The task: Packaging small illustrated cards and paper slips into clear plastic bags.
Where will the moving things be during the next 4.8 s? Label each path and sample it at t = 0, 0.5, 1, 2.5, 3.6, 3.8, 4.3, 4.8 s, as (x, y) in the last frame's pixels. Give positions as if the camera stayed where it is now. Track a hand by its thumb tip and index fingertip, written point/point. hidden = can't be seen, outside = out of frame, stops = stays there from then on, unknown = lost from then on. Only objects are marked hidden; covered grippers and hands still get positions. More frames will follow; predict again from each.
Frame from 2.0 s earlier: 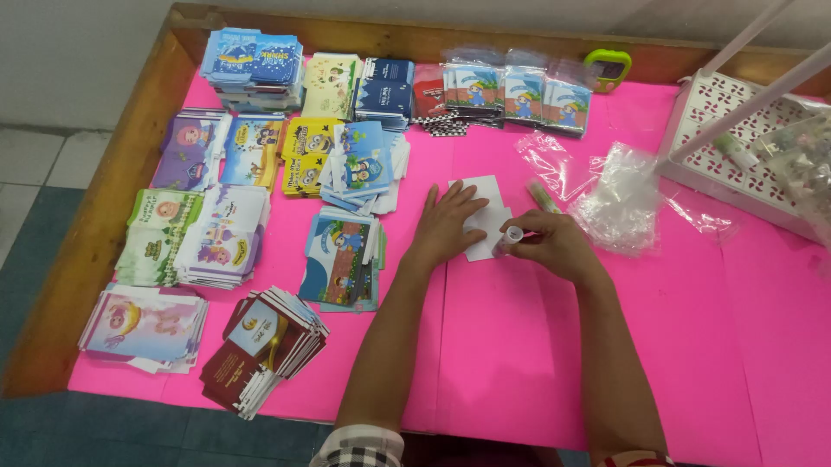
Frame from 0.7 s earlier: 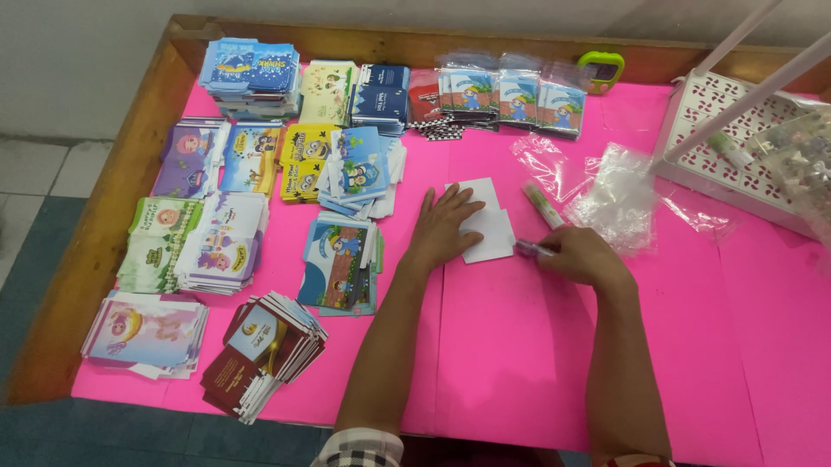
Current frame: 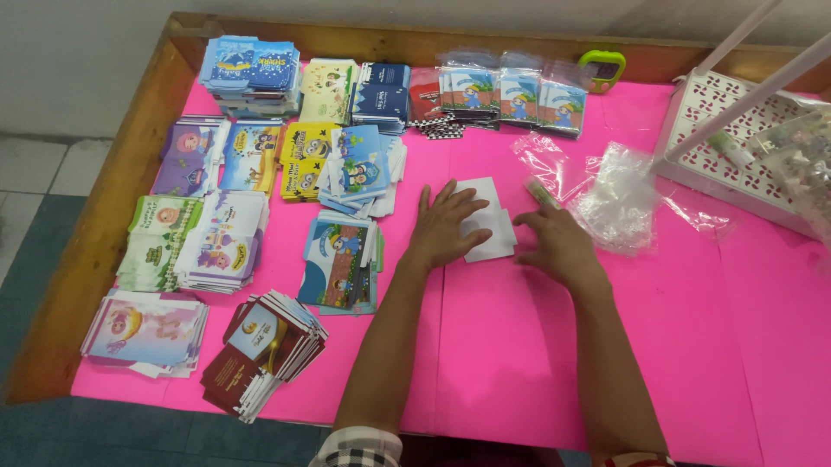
left hand: (492, 234)/(487, 205) (494, 251)/(492, 209) (484, 250)/(491, 208) (484, 244)/(490, 230) (485, 242)/(472, 170) (483, 242)/(470, 172) (483, 241)/(468, 172) (479, 235)/(471, 176)
right hand: (516, 263)/(510, 222) (497, 247)/(496, 241) (503, 244)/(505, 222) (506, 242)/(500, 229) (509, 247)/(506, 233) (504, 243)/(503, 239) stops

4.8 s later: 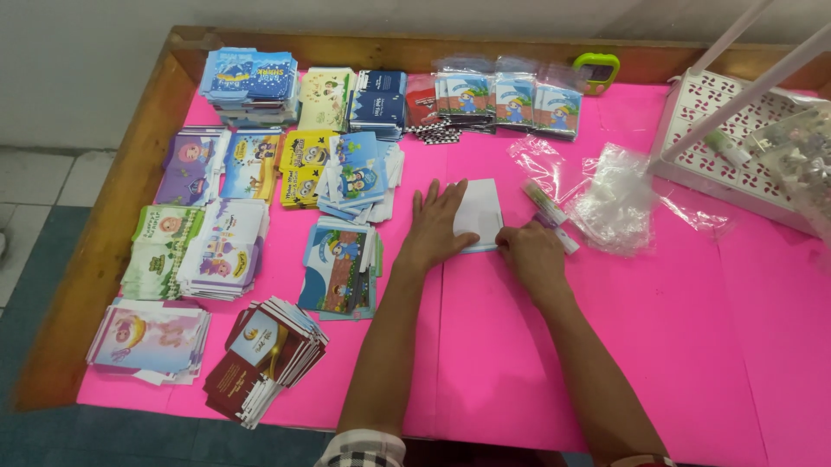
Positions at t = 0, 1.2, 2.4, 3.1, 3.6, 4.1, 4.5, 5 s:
illustrated paper envelope with white inside: (478, 215) (478, 216) (479, 234) (475, 236) (474, 235) (474, 233) (469, 234) (471, 210)
left hand: (476, 239)/(467, 181) (475, 221)/(464, 174) (457, 233)/(481, 203) (469, 229)/(482, 195) (464, 219)/(470, 211) (464, 221)/(465, 205) (463, 219)/(465, 190) (472, 212)/(468, 184)
right hand: (503, 248)/(502, 244) (503, 249)/(501, 247) (504, 247)/(501, 237) (489, 241)/(480, 217) (486, 242)/(481, 219) (488, 245)/(481, 219) (488, 239)/(479, 199) (476, 223)/(474, 222)

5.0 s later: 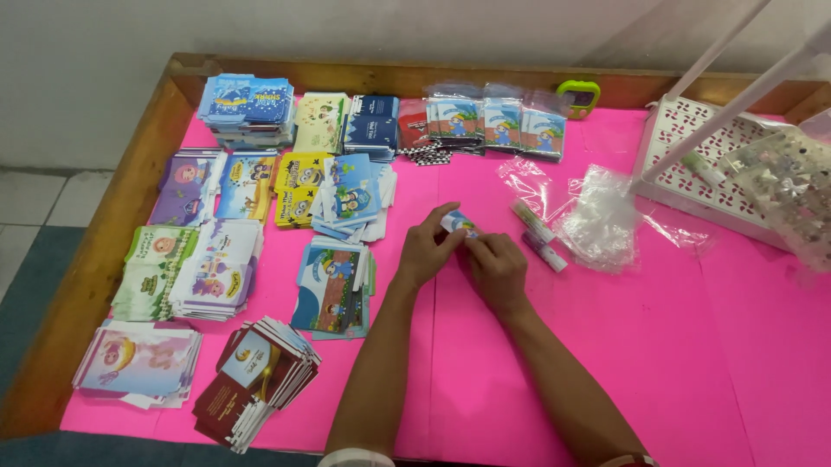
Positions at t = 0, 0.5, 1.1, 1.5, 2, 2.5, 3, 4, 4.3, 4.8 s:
illustrated paper envelope with white inside: (462, 230) (464, 226) (463, 233) (450, 226) (454, 231) (453, 231) (453, 229) (438, 209) (447, 218) (447, 216)
small clear plastic bag: hidden hidden (534, 223) (446, 259) (455, 268) (459, 255) (459, 256) (481, 277) stops
left hand: (464, 232)/(460, 205) (454, 233)/(464, 224) (455, 233)/(465, 230) (454, 225)/(454, 221) (459, 229)/(458, 233) (457, 234)/(458, 231) (459, 227)/(456, 232) (436, 221)/(410, 183) (447, 229)/(425, 188) (447, 228)/(431, 189)
right hand: (467, 243)/(465, 242) (556, 228)/(577, 230) (521, 215)/(518, 210) (468, 250)/(474, 227) (479, 239)/(481, 232) (513, 233)/(533, 222) (467, 253)/(469, 239) (467, 257)/(477, 239) stops

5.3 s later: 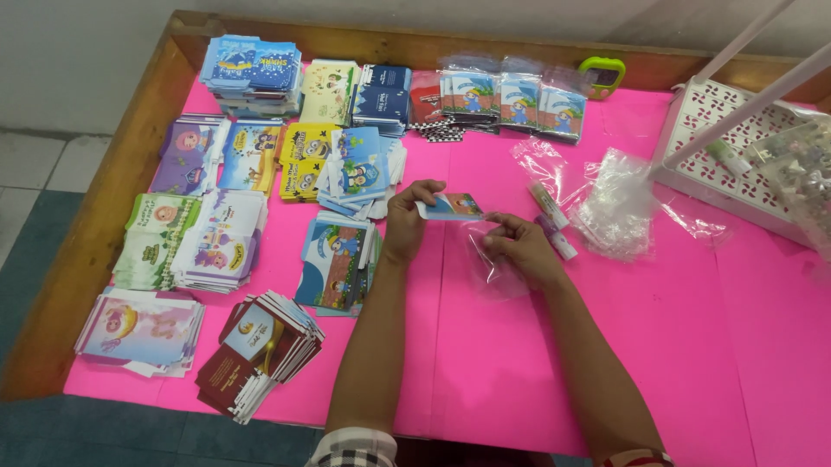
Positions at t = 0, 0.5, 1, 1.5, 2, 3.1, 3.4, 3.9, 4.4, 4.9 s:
illustrated paper envelope with white inside: (451, 206) (455, 231) (452, 215) (458, 229) (469, 216) (463, 227) (462, 230) (475, 217) (474, 225) (478, 228)
left hand: (437, 197)/(433, 205) (450, 222)/(441, 227) (445, 211)/(437, 219) (453, 222)/(449, 227) (451, 206)/(453, 181) (441, 212)/(457, 190) (442, 213)/(458, 190) (446, 209)/(452, 189) (447, 214)/(453, 193) (453, 212)/(460, 203)
right hand: (482, 243)/(485, 218) (484, 246)/(480, 227) (486, 249)/(483, 221) (487, 247)/(483, 223) (482, 234)/(487, 215) (483, 239)/(480, 229) (484, 238)/(479, 230) (487, 224)/(485, 218) (478, 249)/(475, 233) (477, 250)/(477, 236)

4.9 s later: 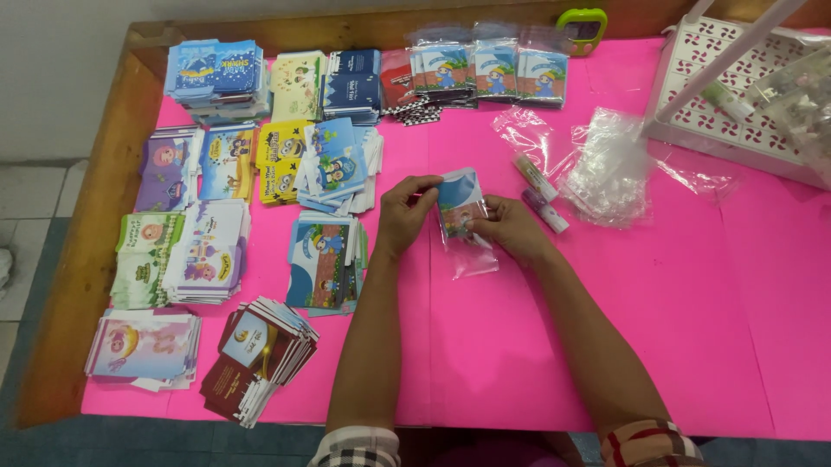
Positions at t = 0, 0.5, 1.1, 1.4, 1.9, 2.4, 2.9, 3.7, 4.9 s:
illustrated paper envelope with white inside: (462, 204) (465, 212) (465, 214) (467, 222) (468, 228) (467, 226) (468, 228) (471, 216) (479, 174)
small clear plastic bag: (469, 237) (472, 238) (469, 233) (470, 231) (469, 230) (466, 223) (468, 224) (471, 210) (479, 177)
left hand: (435, 190)/(441, 179) (438, 195)/(446, 188) (440, 198)/(450, 187) (445, 203)/(453, 194) (453, 204)/(456, 196) (454, 203)/(450, 195) (456, 207)/(455, 196) (445, 198)/(430, 154) (472, 215)/(463, 177)
right hand: (463, 227)/(462, 212) (464, 225)/(461, 209) (462, 224)/(460, 208) (463, 224)/(463, 206) (464, 221)/(463, 202) (463, 231)/(459, 206) (460, 228)/(456, 206) (473, 205)/(474, 197) (495, 191)/(507, 178)

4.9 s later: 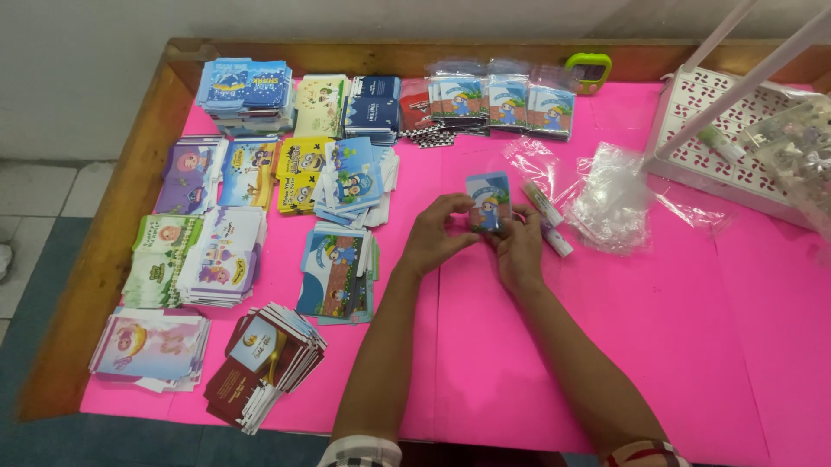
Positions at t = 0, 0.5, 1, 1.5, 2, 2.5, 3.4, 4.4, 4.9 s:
illustrated paper envelope with white inside: (490, 201) (475, 193) (479, 189) (480, 134) (461, 102) (457, 93) (446, 97) (439, 96) (450, 94)
small clear plastic bag: (490, 204) (475, 196) (479, 189) (480, 132) (461, 99) (459, 88) (446, 92) (439, 92) (450, 90)
left hand: (482, 239)/(475, 203) (459, 216)/(471, 211) (461, 216)/(470, 211) (461, 216)/(468, 211) (461, 214)/(467, 210) (459, 216)/(466, 212) (459, 215)/(466, 211) (459, 217)/(465, 211) (443, 217)/(449, 218)
right hand: (503, 218)/(515, 206) (485, 230)/(487, 207) (496, 209)/(495, 211) (491, 172)/(485, 151) (479, 135)/(474, 110) (466, 120)/(471, 105) (429, 138)/(421, 112) (425, 140)/(422, 110) (430, 162)/(423, 160)

